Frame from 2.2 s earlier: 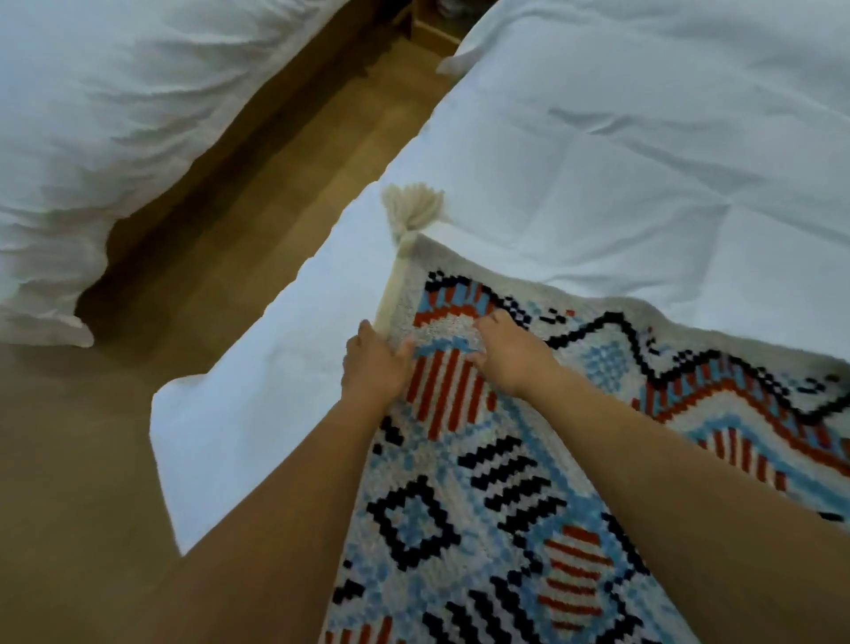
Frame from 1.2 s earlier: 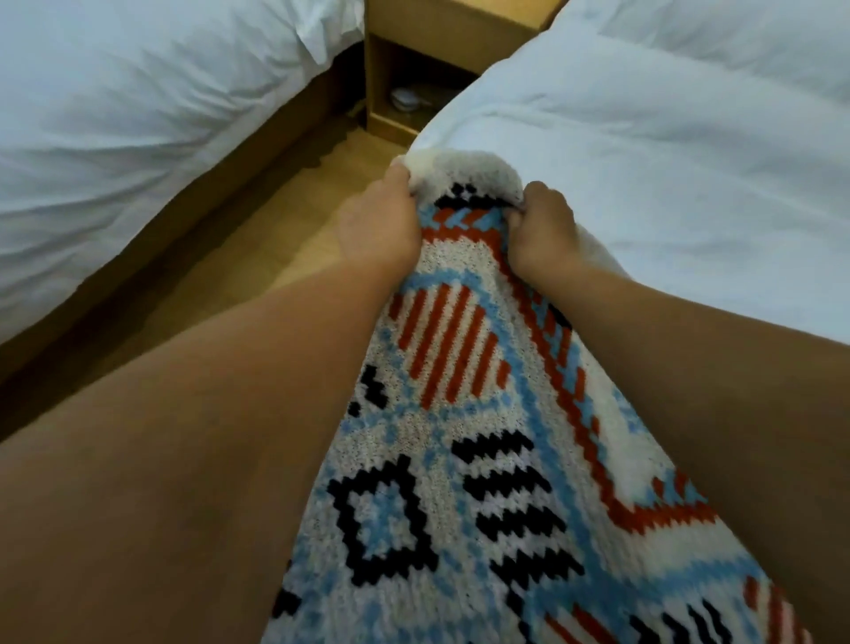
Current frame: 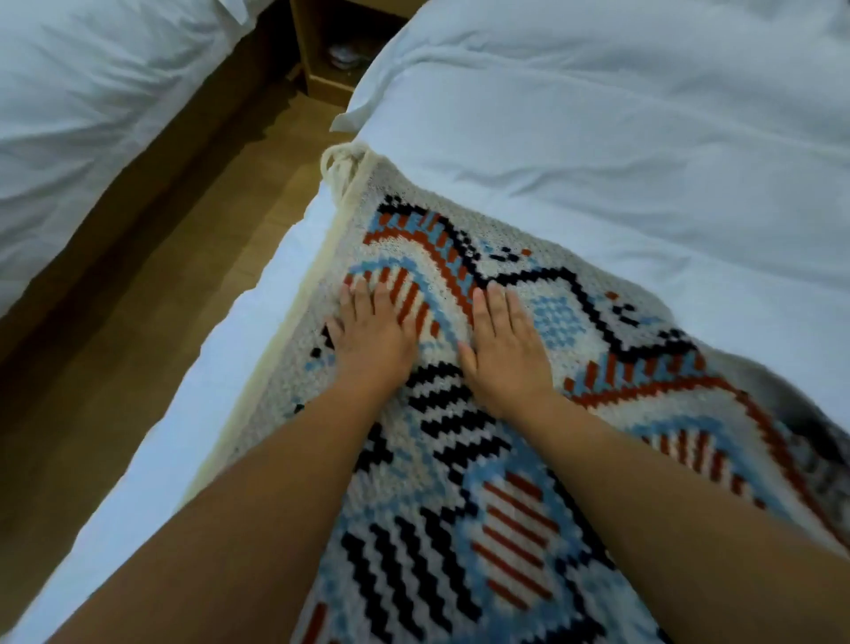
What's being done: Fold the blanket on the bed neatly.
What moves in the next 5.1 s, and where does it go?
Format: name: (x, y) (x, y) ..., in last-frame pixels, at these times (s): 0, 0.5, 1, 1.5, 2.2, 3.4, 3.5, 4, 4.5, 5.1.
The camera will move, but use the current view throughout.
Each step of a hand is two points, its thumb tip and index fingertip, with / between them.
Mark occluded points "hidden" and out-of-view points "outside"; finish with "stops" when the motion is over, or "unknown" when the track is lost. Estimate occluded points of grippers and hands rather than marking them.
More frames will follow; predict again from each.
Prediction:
patterned knit blanket with tassels: (518, 438) outside outside outside outside outside outside outside outside outside
left hand: (407, 308)/(374, 275) (742, 601)/(672, 512) outside outside outside outside outside outside outside outside
right hand: (459, 336)/(482, 287) (805, 622)/(819, 529) outside outside outside outside outside outside outside outside

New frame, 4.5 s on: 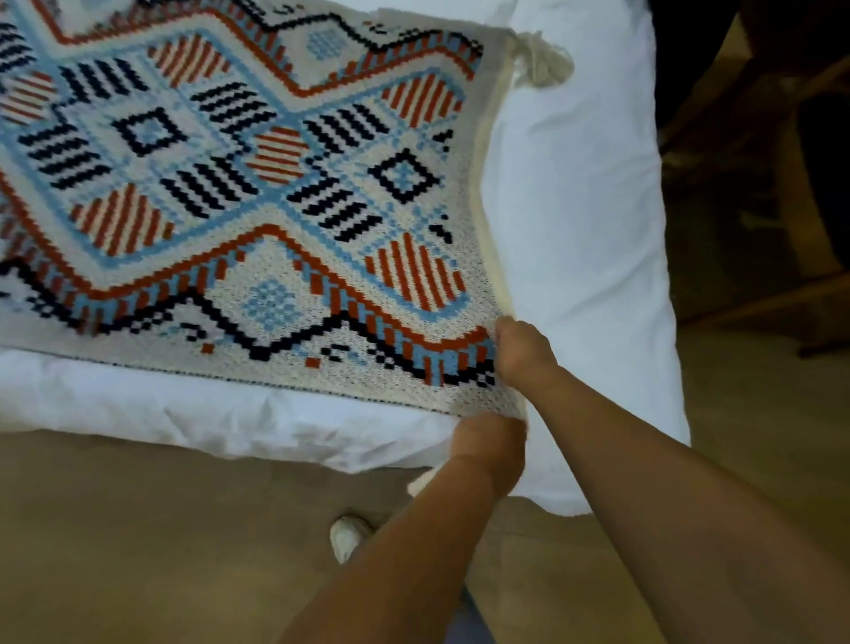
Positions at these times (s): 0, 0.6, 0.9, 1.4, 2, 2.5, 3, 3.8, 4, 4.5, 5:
patterned knit blanket with tassels: (252, 179) (265, 171) (191, 143) (19, 131) outside outside outside outside outside outside outside
left hand: (510, 430)/(501, 427) (501, 394)/(494, 397) (437, 338)/(427, 359) (69, 289)/(67, 318) outside outside outside outside outside outside outside
right hand: (500, 346)/(500, 339) (480, 314)/(501, 317) (427, 270)/(437, 289) (165, 190)/(161, 210) outside outside outside outside outside outside outside

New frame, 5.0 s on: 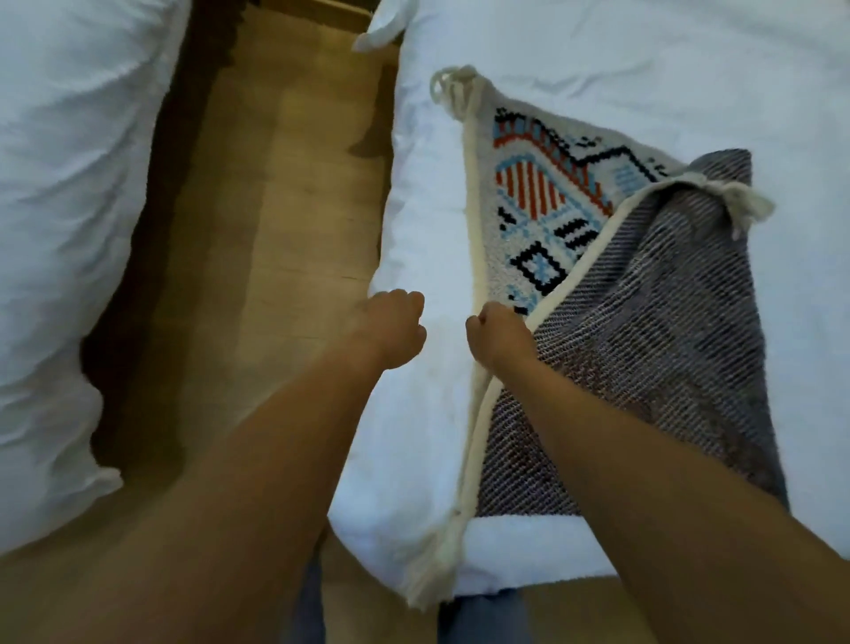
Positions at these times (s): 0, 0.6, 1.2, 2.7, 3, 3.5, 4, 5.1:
patterned knit blanket with tassels: (618, 312) (643, 304) (645, 280) (606, 200) (598, 177) (594, 135) (588, 150) (604, 252)
left hand: (413, 317)/(409, 306) (505, 244)/(504, 239) (641, 196)/(655, 179) (493, 116)/(488, 103) (477, 72)/(462, 80) (466, 60)/(457, 68) (455, 62)/(454, 52) (470, 220)/(488, 221)
right hand: (475, 316)/(477, 328) (542, 266)/(541, 281) (611, 218)/(613, 235) (481, 145)/(492, 153) (473, 127)/(490, 123) (466, 87)/(483, 92) (468, 91)/(467, 89) (493, 252)/(503, 260)

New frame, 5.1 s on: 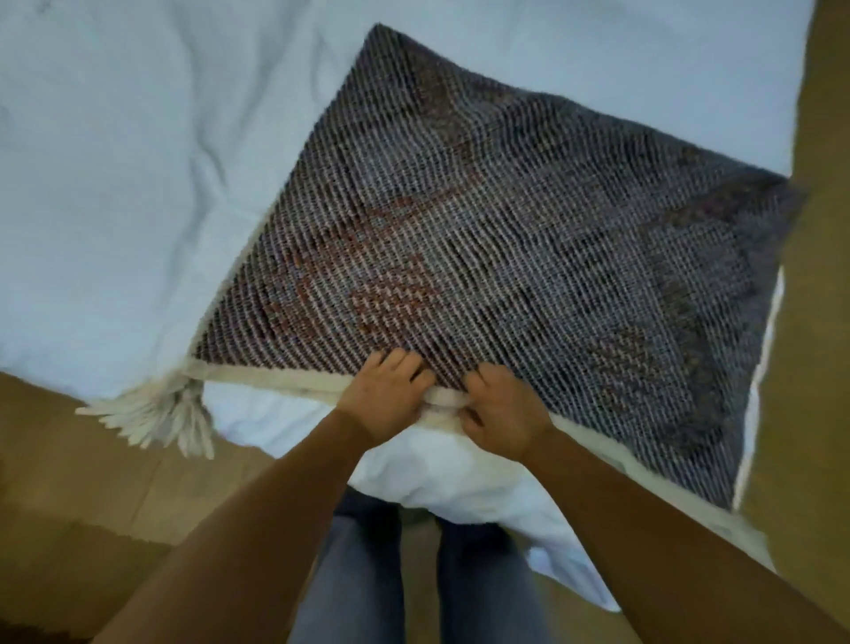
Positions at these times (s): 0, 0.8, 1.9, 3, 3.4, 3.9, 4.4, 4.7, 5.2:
patterned knit blanket with tassels: (505, 266) (522, 272) (603, 282) (439, 236) (403, 222) (396, 223) (391, 213) (402, 218) (432, 200)
left hand: (411, 421)/(416, 396) (481, 440)/(494, 413) (789, 423)/(734, 388) (352, 200)/(349, 205) (267, 203)/(262, 220) (278, 260)/(279, 264) (311, 183)/(289, 194) (363, 94)/(336, 112) (394, 29)/(384, 43)
right hand: (464, 407)/(473, 392) (580, 486)/(591, 463) (720, 438)/(719, 438) (301, 305)/(324, 309) (241, 322)/(266, 320) (211, 328)/(244, 323) (297, 229)/(295, 233) (371, 99)/(375, 100) (458, 76)/(495, 94)

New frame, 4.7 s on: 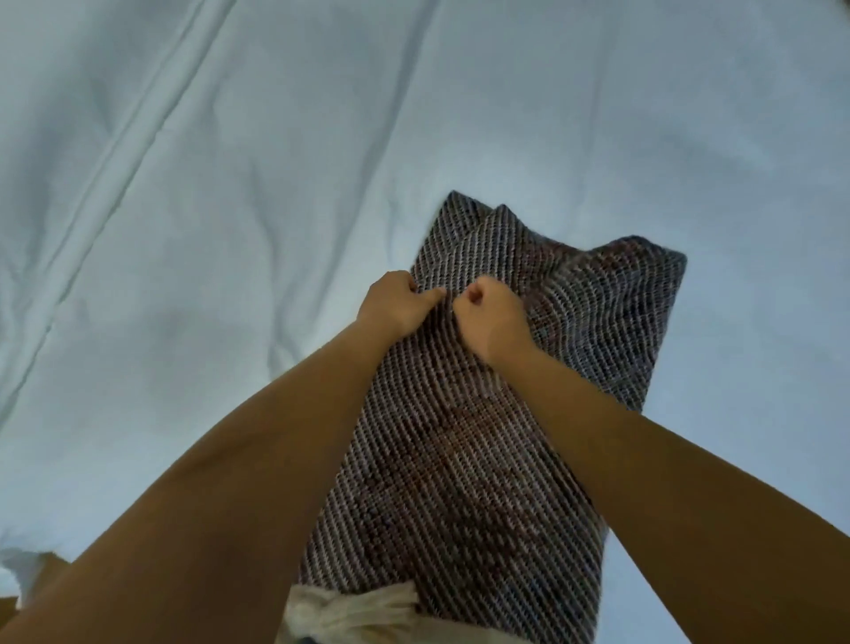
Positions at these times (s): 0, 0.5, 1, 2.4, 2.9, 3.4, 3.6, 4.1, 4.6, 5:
patterned knit blanket with tassels: (491, 418) (511, 381) (488, 382) (501, 376) (518, 455) (472, 573) (471, 532) (471, 517) (470, 512) (463, 506)
left hand: (446, 282)/(420, 303) (471, 200)/(458, 208) (475, 219)/(447, 225) (506, 198)/(474, 204) (442, 265)/(450, 244) (291, 563)/(297, 544) (300, 572)/(294, 547) (288, 604)/(278, 519) (394, 373)/(352, 377) (413, 374)/(349, 385)
right hand: (459, 296)/(468, 308) (539, 251)/(571, 255) (559, 260)/(585, 277) (635, 278)/(634, 277) (729, 352)/(767, 349) outside outside (590, 634)/(601, 613) (632, 453)/(596, 451) (600, 455)/(574, 456)

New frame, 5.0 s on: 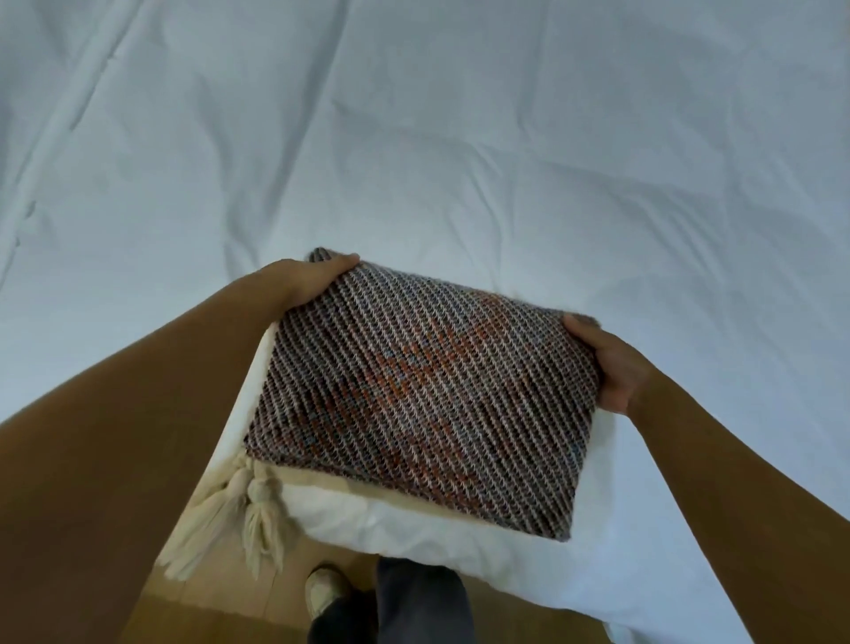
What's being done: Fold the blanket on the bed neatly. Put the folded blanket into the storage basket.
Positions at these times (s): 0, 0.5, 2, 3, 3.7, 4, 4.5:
patterned knit blanket with tassels: (428, 389) (426, 396) (427, 402) (428, 385) (433, 390) (425, 406) outside
left hand: (362, 252)/(310, 285) (363, 268)/(353, 301) (287, 431)/(249, 437) (400, 373)/(369, 322) (338, 366)/(280, 364) (334, 392)/(309, 377) (436, 604)/(405, 511)
right hand: (557, 319)/(537, 332) (562, 329)/(545, 334) (526, 433)/(578, 421) (404, 406)/(436, 349) (492, 409)/(578, 372) (512, 418)/(562, 401) outside

